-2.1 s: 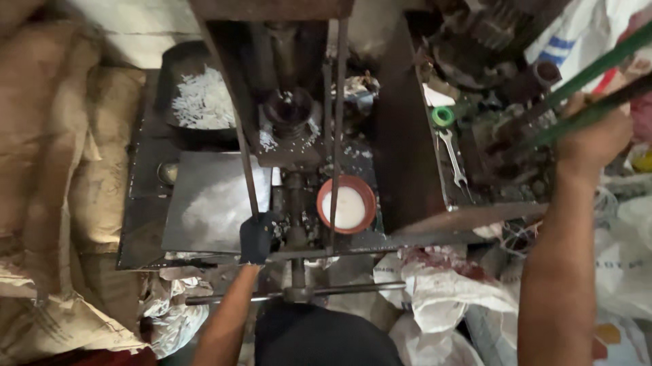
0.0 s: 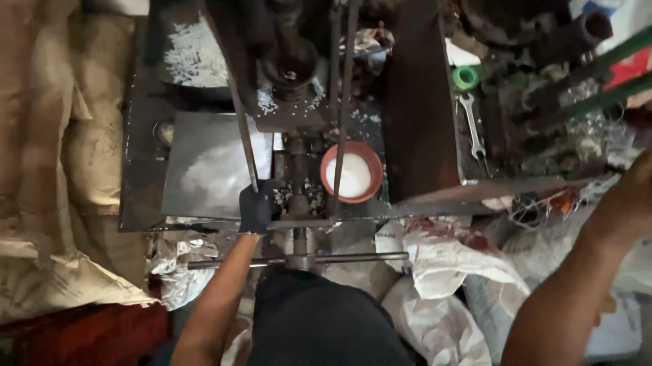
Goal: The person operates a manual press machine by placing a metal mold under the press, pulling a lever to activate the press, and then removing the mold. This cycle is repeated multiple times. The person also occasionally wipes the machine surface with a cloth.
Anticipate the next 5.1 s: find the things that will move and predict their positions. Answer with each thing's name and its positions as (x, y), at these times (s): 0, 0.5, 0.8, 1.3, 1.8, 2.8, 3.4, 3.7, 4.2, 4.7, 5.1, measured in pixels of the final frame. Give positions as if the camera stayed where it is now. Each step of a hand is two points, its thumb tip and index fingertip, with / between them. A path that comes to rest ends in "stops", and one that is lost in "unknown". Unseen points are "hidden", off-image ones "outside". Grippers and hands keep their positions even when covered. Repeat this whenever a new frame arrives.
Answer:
handful of white plastic granules: hidden hidden hidden hidden hidden (389, 145) (326, 56) hidden hidden hidden hidden

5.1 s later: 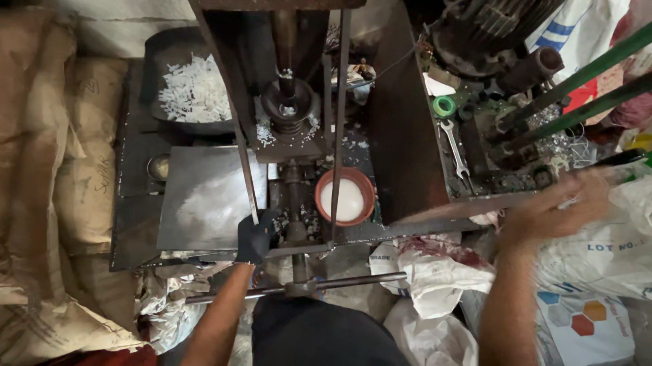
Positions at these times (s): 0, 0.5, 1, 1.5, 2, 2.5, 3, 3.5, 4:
left hand: (271, 212)/(277, 217) (272, 217)/(277, 222) (265, 223)/(264, 218) (236, 307)/(226, 302) (246, 291)/(242, 291) (229, 301)/(229, 296) (209, 263)/(214, 268) (271, 183)/(269, 174) (274, 177)/(269, 162)
right hand: (566, 192)/(571, 182) (610, 110)/(598, 105) (585, 176)/(605, 173) (419, 262)/(415, 275) (434, 260)/(427, 280) (163, 310)/(163, 308) (207, 278)/(209, 278) (321, 168)/(317, 171) (311, 176)/(308, 180)

